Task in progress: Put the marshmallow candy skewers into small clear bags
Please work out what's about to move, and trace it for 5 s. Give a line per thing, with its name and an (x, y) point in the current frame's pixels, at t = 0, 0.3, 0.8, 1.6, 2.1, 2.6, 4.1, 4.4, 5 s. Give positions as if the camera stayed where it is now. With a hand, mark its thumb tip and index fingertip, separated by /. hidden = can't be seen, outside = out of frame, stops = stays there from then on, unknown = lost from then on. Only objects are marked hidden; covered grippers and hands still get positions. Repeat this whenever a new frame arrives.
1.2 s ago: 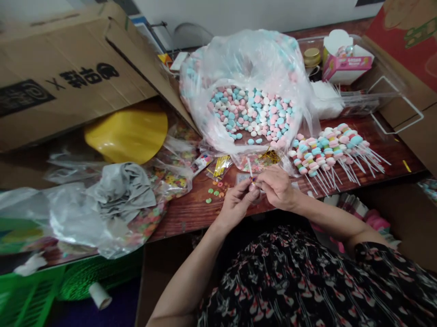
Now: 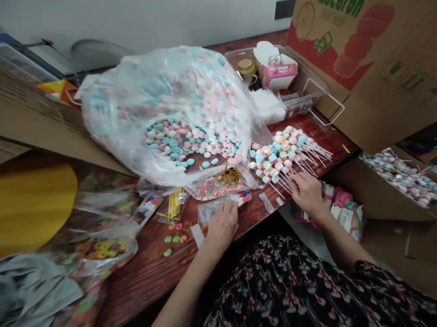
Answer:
pastel marshmallow skewer: hidden (272, 172) (267, 177) (256, 199) (259, 199) (251, 201) (238, 212) (241, 208) (239, 216)
small clear printed bag: (224, 205) (224, 205) (229, 205) (231, 205) (232, 204) (231, 205) hidden (225, 219) (226, 222)
left hand: (231, 216)/(236, 207) (232, 210)/(235, 211) (228, 209)/(231, 210) stops
right hand: (291, 181)/(289, 181) (285, 177)/(285, 177) (283, 187)/(279, 186) (280, 198)/(274, 199) (285, 197)/(278, 199) (277, 195)/(272, 198) (262, 208)/(255, 207) (263, 197)/(258, 200) (259, 206)/(258, 208)

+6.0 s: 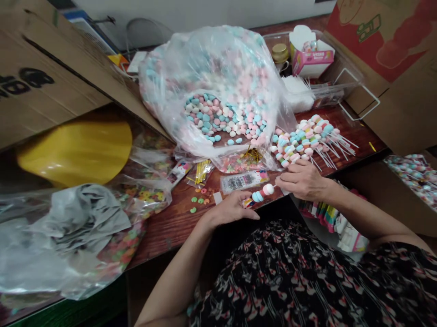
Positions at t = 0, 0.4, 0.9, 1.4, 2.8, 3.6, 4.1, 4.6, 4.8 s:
pastel marshmallow skewer: (262, 193) (259, 192) (252, 196) (255, 187) (251, 187) (253, 188) (251, 188) (245, 165) (232, 167)
small clear printed bag: (245, 203) (245, 196) (238, 198) (241, 190) (236, 197) (239, 196) (237, 190) (224, 157) (207, 159)
left hand: (259, 216)/(259, 208) (263, 205)/(259, 198) (253, 207)/(251, 197) (251, 201)/(250, 185) (249, 209)/(247, 202) (255, 212)/(245, 202) (252, 202)/(250, 195) (238, 182)/(218, 154) (201, 159)/(215, 146)
right hand: (283, 183)/(278, 185) (283, 187)/(280, 189) (273, 191)/(269, 194) (273, 184)/(270, 187) (271, 180)/(265, 181) (274, 176)/(267, 180) (272, 182)/(269, 185) (259, 174)/(257, 180) (251, 177)/(254, 186)

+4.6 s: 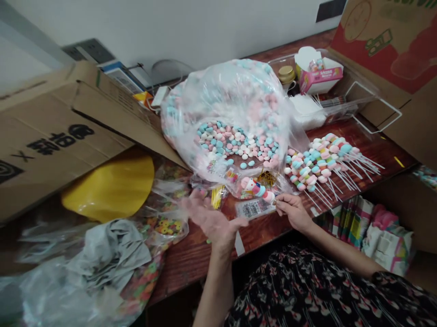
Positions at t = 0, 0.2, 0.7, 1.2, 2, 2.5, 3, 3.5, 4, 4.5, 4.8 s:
pastel marshmallow skewer: (260, 191) (248, 198) (246, 195) (243, 197) (240, 200) stops
small clear printed bag: (239, 184) (223, 191) (222, 191) (219, 192) (224, 194) (228, 194) (228, 197) stops
left hand: (255, 211)/(234, 182) (219, 199)/(232, 177) (219, 179)/(224, 192) (221, 181)/(226, 191) (214, 182)/(228, 191) (229, 184)/(239, 193) (226, 187)/(237, 195) (216, 185)/(229, 193) (221, 192)/(236, 192) (227, 184)/(236, 191) (226, 185)/(237, 195)
right hand: (276, 202)/(274, 207) (268, 206)/(271, 214) (274, 200)/(270, 200) (269, 204)/(265, 206) (258, 206)/(263, 211) (259, 207)/(259, 213) (256, 208)/(263, 215) (259, 207)/(262, 214) (257, 203)/(258, 210) (260, 201)/(263, 209) (259, 210)/(261, 216)

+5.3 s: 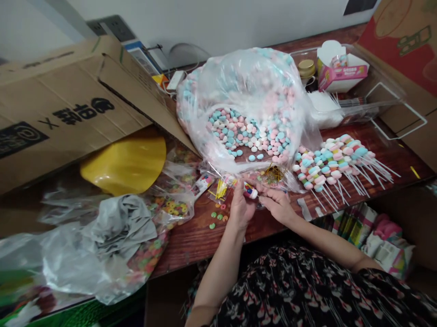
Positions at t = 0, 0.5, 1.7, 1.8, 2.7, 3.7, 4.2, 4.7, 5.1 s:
pastel marshmallow skewer: (249, 191) (251, 190) (247, 180) (247, 179) (270, 203) (244, 191) (252, 186) (257, 181) (266, 178)
small clear printed bag: (238, 185) (242, 186) (243, 176) (243, 175) hidden (245, 186) (252, 181) (258, 177) (267, 174)
gold twist tie: hidden hidden hidden hidden hidden hidden (276, 165) (268, 170) (254, 191)
left hand: (240, 180)/(252, 185) (234, 178)/(243, 174) (263, 181)/(265, 194) (264, 182)/(267, 196) (276, 216)/(274, 219) (244, 206)/(243, 211) (253, 203)/(253, 206) (258, 196)/(257, 201) (261, 194)/(262, 199)
right hand: (260, 197)/(267, 206) (263, 199)/(266, 205) (265, 198)/(269, 207) (264, 198)/(267, 208) (273, 210)/(267, 213) (289, 168)/(287, 170) (286, 170)/(284, 170) (275, 177)/(269, 179) (270, 192)/(255, 190)

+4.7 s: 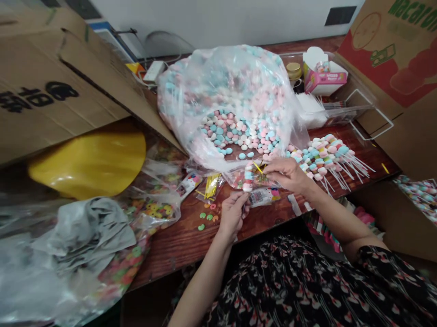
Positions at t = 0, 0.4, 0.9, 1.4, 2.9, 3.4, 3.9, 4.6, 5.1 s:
pastel marshmallow skewer: (248, 180) (256, 177) (257, 175) (269, 176) (262, 195) (227, 212) hidden hidden hidden
small clear printed bag: (249, 175) (258, 172) (259, 170) (272, 171) (263, 201) (227, 215) hidden hidden hidden
gold twist tie: (259, 168) (245, 189) (245, 186) (259, 189) (264, 170) (228, 205) hidden hidden hidden
left hand: (249, 194)/(248, 199) (252, 193)/(253, 197) (253, 189)/(254, 194) (262, 192)/(261, 199) (268, 188)/(268, 180) (233, 222)/(232, 203) (219, 260)/(220, 258) (259, 200)/(260, 200) (259, 195)/(260, 198)
right hand: (266, 175)/(260, 176) (261, 190)/(246, 189) (262, 190)/(247, 186) (261, 192)/(263, 194) (269, 181)/(270, 188) (230, 209)/(231, 215) (298, 181)/(294, 184) (309, 186)/(308, 182) (330, 185)/(325, 185)

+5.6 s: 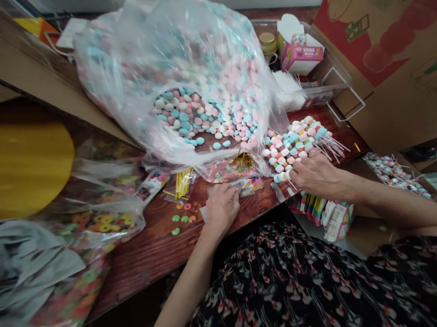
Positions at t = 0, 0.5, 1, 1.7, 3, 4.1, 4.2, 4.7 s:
pastel marshmallow skewer: (287, 175) (281, 177) (281, 177) (276, 184) (258, 191) stops
left hand: (237, 191)/(239, 194) (239, 193)/(240, 195) (237, 193)/(240, 191) (235, 189)/(237, 192) (237, 194)/(239, 195) (238, 199)/(239, 200) (238, 199)/(239, 200) (247, 208)/(244, 190)
right hand: (300, 175)/(299, 180) (289, 179)/(296, 190) (287, 177)/(291, 184) (300, 180)/(297, 183) (280, 184)/(276, 186) stops

